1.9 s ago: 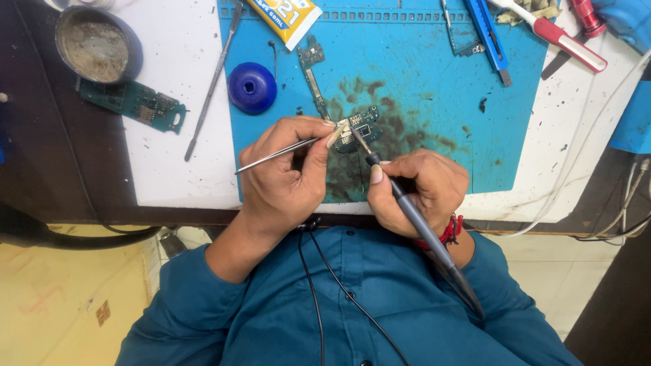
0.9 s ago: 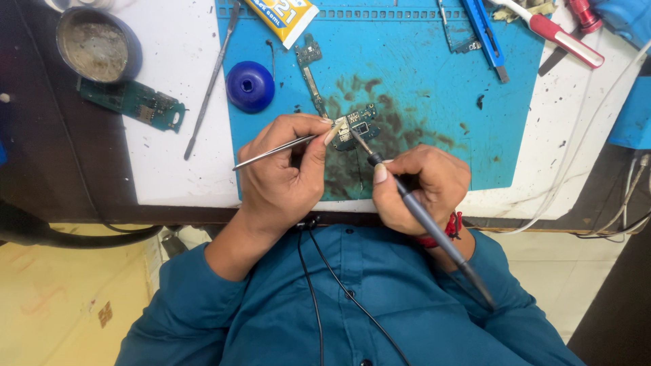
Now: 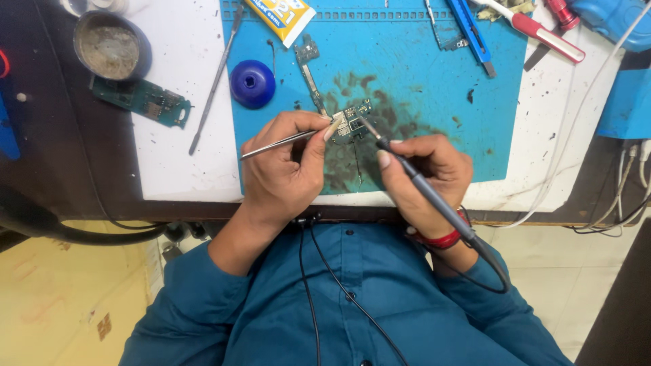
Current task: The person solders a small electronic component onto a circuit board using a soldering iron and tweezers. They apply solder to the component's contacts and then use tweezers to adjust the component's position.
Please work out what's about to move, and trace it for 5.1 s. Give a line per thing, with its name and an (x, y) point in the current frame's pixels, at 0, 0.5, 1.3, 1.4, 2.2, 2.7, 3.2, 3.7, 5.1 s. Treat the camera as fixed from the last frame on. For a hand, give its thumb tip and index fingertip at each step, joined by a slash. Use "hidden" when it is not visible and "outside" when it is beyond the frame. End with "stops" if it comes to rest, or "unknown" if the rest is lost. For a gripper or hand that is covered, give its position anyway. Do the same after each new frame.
grey soldering iron: (420, 184) (409, 181) (406, 182) (407, 181) (405, 185) (405, 185) (408, 185) (403, 181) (381, 155)
metal tweezers: (289, 140) (283, 138) (283, 137) (285, 137) (283, 138) (283, 137) (284, 137) (283, 135) (269, 136)
left hand: (325, 127)/(321, 122) (324, 122)/(320, 115) (325, 121)/(321, 113) (325, 122)/(321, 115) (327, 120)/(322, 114) (326, 120)/(321, 114) (325, 122)/(320, 116) (326, 119)/(321, 114) (317, 122)/(308, 113)
right hand: (385, 155)/(397, 148) (373, 153)/(385, 148) (370, 152)/(384, 148) (371, 152)/(386, 148) (370, 155)/(386, 152) (372, 155)/(386, 154) (374, 152)/(389, 151) (367, 150)/(382, 147) (366, 141)/(367, 91)

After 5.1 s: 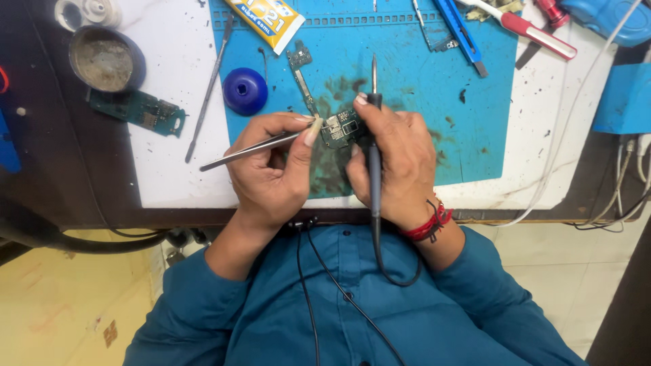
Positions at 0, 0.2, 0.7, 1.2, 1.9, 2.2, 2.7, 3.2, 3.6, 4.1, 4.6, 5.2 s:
grey soldering iron: (374, 163) (377, 171) (370, 187) (370, 157) (390, 177) (374, 163) (428, 162) (423, 165) (422, 166) (442, 155) (442, 152) (435, 152)
metal tweezers: (262, 146) (251, 158) (241, 160) (234, 162) (267, 153) (253, 146) (273, 134) (280, 131) stops
L-shaped phone circuit board: (337, 124) (335, 127) (327, 131) (325, 135) (347, 135) (337, 111) stops
left hand: (309, 131)/(300, 123) (298, 140)/(286, 131) (290, 142)/(273, 132) (286, 142)/(267, 136) (315, 141)/(304, 132) (303, 133)/(290, 122) (315, 121)/(309, 114) (320, 119)/(314, 112) (320, 119)/(313, 115) stops
right hand: (359, 148)/(358, 100) (348, 153)/(365, 113) (346, 163)/(348, 135) (362, 128)/(351, 97) (366, 166)/(367, 136) (336, 147)/(353, 110) (396, 138)/(399, 130) (391, 129)/(392, 140) (390, 130)/(391, 142) (405, 128)/(422, 116) (403, 128)/(402, 126) (389, 127)/(394, 129)

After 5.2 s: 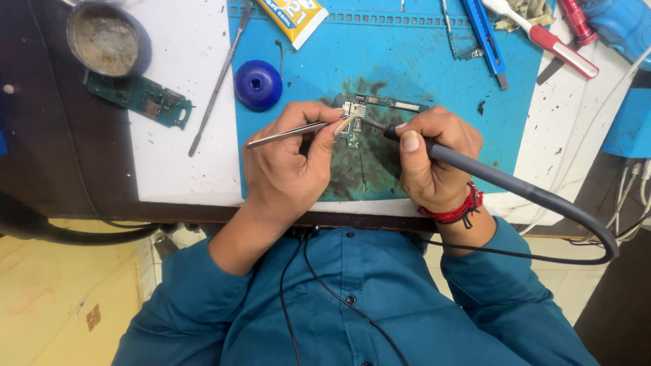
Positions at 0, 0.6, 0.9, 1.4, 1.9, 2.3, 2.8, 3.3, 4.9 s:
grey soldering iron: (453, 159) (451, 160) (450, 162) (446, 165) (443, 168) (441, 168) (440, 168) (440, 169) (448, 167)
right hand: (407, 130)/(410, 132) (406, 130)/(410, 133) (405, 131)/(409, 136) (401, 132)/(407, 134) (397, 134)/(405, 136) (397, 134)/(403, 136) (396, 134)/(402, 137) (394, 135)/(402, 137) (403, 135)/(411, 139)

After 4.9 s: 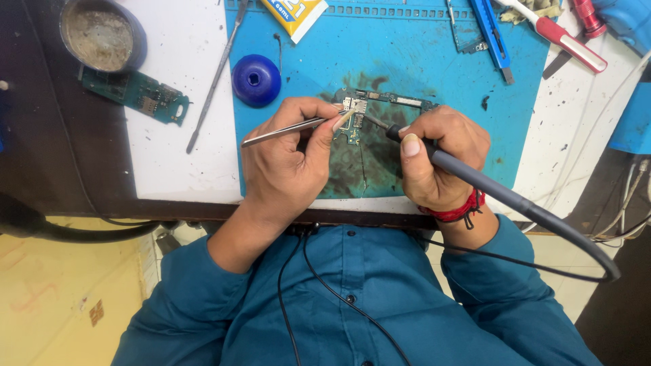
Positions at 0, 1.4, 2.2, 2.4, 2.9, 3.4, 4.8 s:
grey soldering iron: (453, 166) (450, 167) (448, 168) (446, 168) (445, 167) (443, 167) (439, 168)
right hand: (407, 132)/(415, 136) (404, 132)/(412, 136) (402, 133)/(410, 136) (401, 134)/(409, 136) (399, 133)/(408, 135) (397, 133)/(406, 135) (391, 134)/(400, 136)

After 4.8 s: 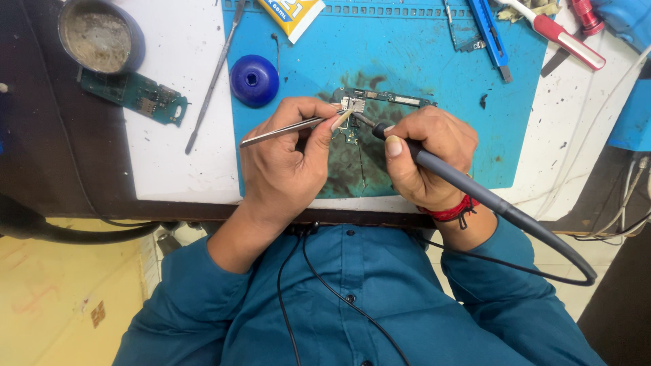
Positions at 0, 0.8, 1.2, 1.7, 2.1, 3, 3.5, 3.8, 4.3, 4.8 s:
grey soldering iron: (437, 167) (435, 167) (449, 162) (444, 227) (393, 188) (399, 182) (401, 162) (410, 156) (446, 161) (420, 189)
metal tweezers: (292, 128) (291, 128) (289, 126) (275, 126) (252, 150) (249, 164) (260, 145) (261, 138) (278, 135) (287, 132)
L-shaped phone circuit board: (356, 106) (356, 106) (356, 106) (356, 106) (368, 115) (364, 126) (356, 120) (348, 118) (352, 109) (352, 109)
left hand: (336, 115)/(328, 111) (336, 116)/(329, 111) (333, 116)/(325, 111) (322, 118)/(309, 105) (293, 132)/(281, 120) (282, 144)/(268, 138) (303, 131)/(286, 126) (314, 125)/(297, 119) (323, 122)/(316, 111) (332, 118)/(324, 109)
right hand: (389, 134)/(399, 136) (386, 135)/(396, 134) (402, 130)/(407, 130) (418, 185)/(418, 183) (352, 170)/(385, 138) (373, 162)/(385, 131) (379, 146)/(379, 120) (382, 143)/(387, 111) (415, 135)/(436, 108) (381, 152)/(395, 147)

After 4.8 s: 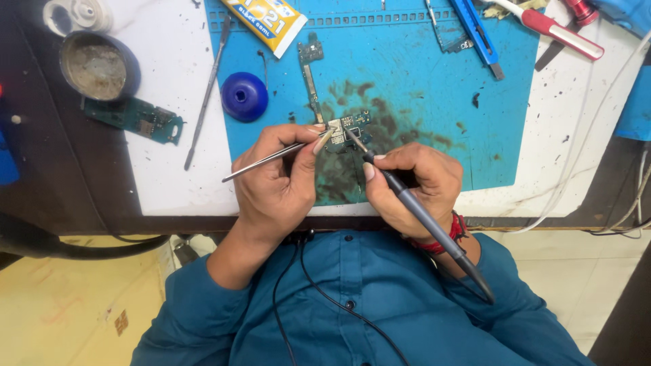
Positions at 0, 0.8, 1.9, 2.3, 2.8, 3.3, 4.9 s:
grey soldering iron: (409, 201) (402, 202) (396, 203) (389, 207) (386, 208) (449, 198) hidden
metal tweezers: (277, 155) (277, 154) (277, 155) (278, 155) (279, 154) (278, 153) (229, 280)
left hand: (318, 138)/(310, 131) (318, 136)/(311, 132) (318, 136)/(312, 130) (320, 136)/(313, 132) (322, 137)/(313, 132) (318, 138)/(312, 133) (279, 263)/(261, 243)
right hand: (370, 166)/(383, 162) (367, 167)/(381, 164) (363, 167)/(378, 167) (359, 169)/(375, 167) (357, 171)/(370, 167) (414, 143)/(428, 144) (217, 62)/(238, 52)

